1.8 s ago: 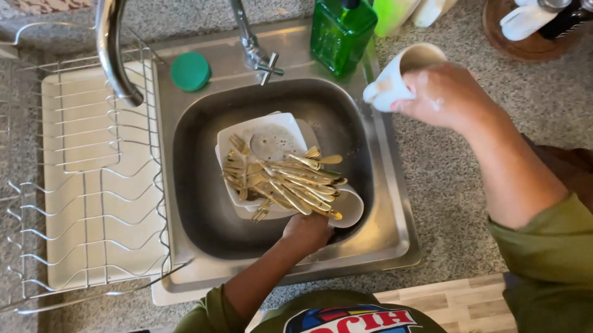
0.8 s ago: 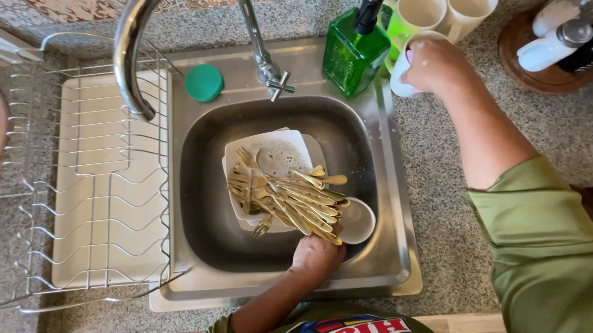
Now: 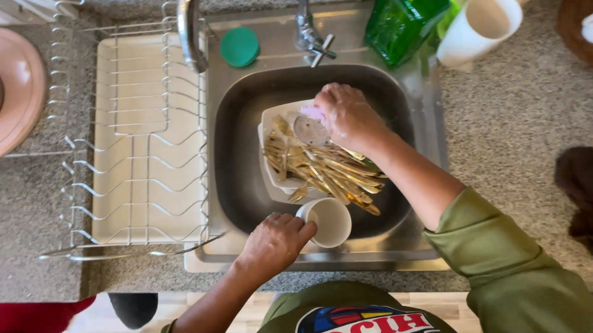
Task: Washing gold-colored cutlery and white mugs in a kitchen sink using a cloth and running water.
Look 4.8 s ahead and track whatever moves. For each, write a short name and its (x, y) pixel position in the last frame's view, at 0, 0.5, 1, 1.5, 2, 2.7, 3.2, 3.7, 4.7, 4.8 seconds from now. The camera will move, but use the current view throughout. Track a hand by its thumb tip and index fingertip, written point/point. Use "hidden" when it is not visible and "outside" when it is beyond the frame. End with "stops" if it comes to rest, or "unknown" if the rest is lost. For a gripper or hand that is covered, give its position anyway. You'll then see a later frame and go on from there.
white mug: (325, 223) (282, 165) (312, 150) (308, 154) (304, 158) (294, 115) (312, 131) (296, 116) (313, 134) (300, 132)
pink dishcloth: (312, 113) (322, 108) (334, 102) (344, 118) (300, 98) (294, 76) (318, 80) (336, 83) (308, 107) (293, 123)
left hand: (298, 232)/(307, 229) (257, 191)/(268, 177) (277, 150)/(281, 119) (297, 150)/(297, 124) (279, 130)/(289, 110) (286, 68)/(286, 58) (325, 89)/(336, 85) (272, 87)/(278, 71) (295, 161)/(288, 134) (303, 160)/(295, 133)
right hand: (325, 119)/(320, 110) (315, 130)/(312, 129) (345, 106)/(337, 93) (265, 126)/(278, 119) (304, 110)/(281, 95) (301, 108)/(294, 63) (317, 161)/(320, 150) (336, 88)/(337, 81) (312, 123)/(306, 106) (292, 155)/(288, 135)

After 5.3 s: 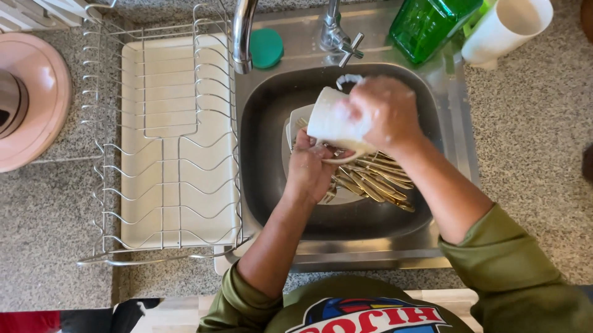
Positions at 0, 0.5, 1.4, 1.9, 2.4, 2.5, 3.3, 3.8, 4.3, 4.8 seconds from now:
white mug: (339, 125) (352, 130) (361, 137) (332, 142) (354, 124) (353, 116) (358, 113) (391, 104) (425, 128) (575, 54)
pink dishcloth: (348, 111) (341, 86) hidden hidden (380, 160) (382, 158) hidden hidden (437, 162) (416, 151)
left hand: (327, 155)/(319, 127) (341, 157)/(335, 130) (337, 153)/(348, 129) (341, 97)/(362, 90) (372, 85)/(385, 73) (362, 73)/(370, 73) (351, 65)/(354, 85) (370, 76)/(373, 75) (437, 112)/(429, 94) (383, 132)/(377, 119)
right hand: (339, 112)/(354, 112) (353, 110)/(339, 88) (368, 89)/(359, 94) (343, 196)/(369, 160) (355, 124)/(356, 106) (361, 118)/(358, 103) (345, 132)/(355, 108) (384, 124)/(392, 95) (433, 129)/(422, 115) (584, 80)/(561, 77)

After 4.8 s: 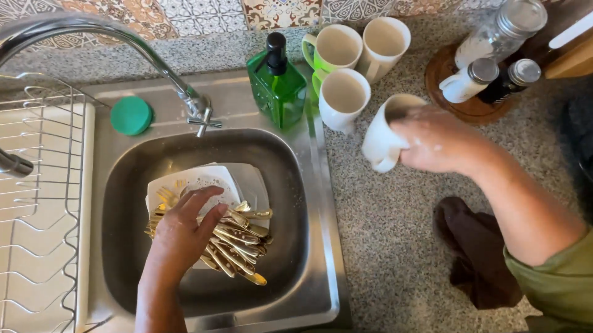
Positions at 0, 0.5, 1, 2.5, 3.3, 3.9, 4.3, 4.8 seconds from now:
white mug: (391, 131) (386, 95) stops
pink dishcloth: (253, 228) (235, 216) (218, 205) (223, 184) (197, 188) (206, 176) (192, 200) (181, 213)
gold fork: hidden hidden hidden (209, 180) (208, 212) (209, 201) (211, 181) (174, 191)
left hand: (222, 208)/(222, 193) (201, 221)/(193, 210) (199, 242)/(196, 221) (215, 209)/(209, 205) (204, 230)/(209, 226) (198, 224)/(202, 223) (180, 223)/(178, 216) (158, 190)/(155, 188)
right hand: (402, 155)/(387, 150) (397, 119)/(388, 106) (229, 207)/(218, 193) (224, 185)/(221, 177) (200, 185)/(208, 183) (212, 172)/(217, 172) (202, 197)/(200, 202) (182, 210)/(178, 212)

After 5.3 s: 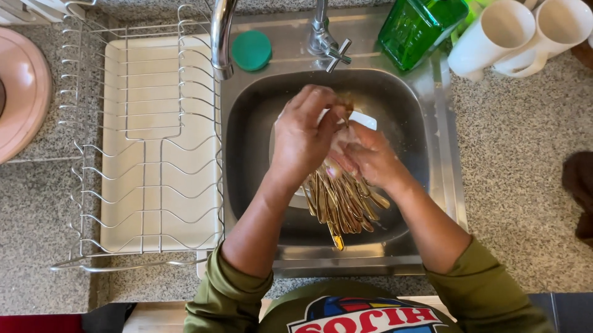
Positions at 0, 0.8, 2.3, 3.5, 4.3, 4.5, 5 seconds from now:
pink dishcloth: (343, 143) (358, 144) (344, 151) (359, 122) (352, 142) (349, 137) (349, 137)
gold fork: (343, 111) (387, 124) (479, 19) stops
gold fork: hidden hidden (312, 131) (337, 143) (300, 74) (342, 99) (392, 118)
left hand: (341, 106)/(335, 104) (356, 122)/(361, 108) (311, 147)/(310, 149) (334, 154)/(340, 146) (313, 87)/(316, 86) (336, 117)/(337, 116) (344, 147)/(337, 141)
right hand: (338, 142)/(329, 145) (376, 125)/(374, 118) (341, 142)/(337, 135) (365, 110)/(360, 112) (344, 138)/(337, 125) (346, 135)/(347, 99) (386, 125)/(395, 123)

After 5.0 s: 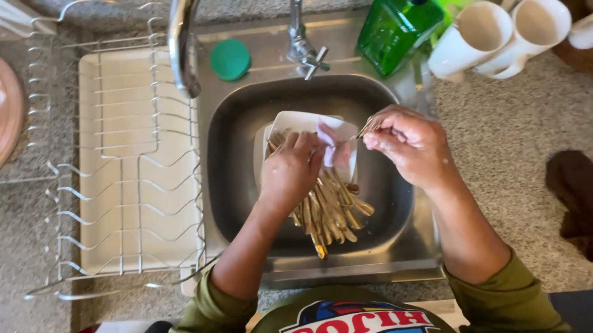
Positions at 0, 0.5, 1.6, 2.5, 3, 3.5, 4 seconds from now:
pink dishcloth: (332, 144) (332, 144) (349, 137) (332, 145) (326, 136) (319, 139) (327, 147)
gold fork: (366, 130) (516, 14) (455, 18) stops
gold spoon: hidden hidden (303, 138) (318, 136) (331, 126) (327, 134) (317, 124)
left hand: (325, 155)/(318, 150) (345, 181)/(335, 177) (291, 165)/(288, 163) (308, 164)/(310, 159) (313, 165)/(312, 162) (321, 171)/(316, 172) (308, 128)/(309, 118)
right hand: (362, 134)/(371, 133) (514, 22)/(520, 26) (342, 134)/(344, 118) (354, 128)/(335, 108) (321, 123)/(323, 120) (318, 142)/(323, 128) (310, 143)/(304, 116)

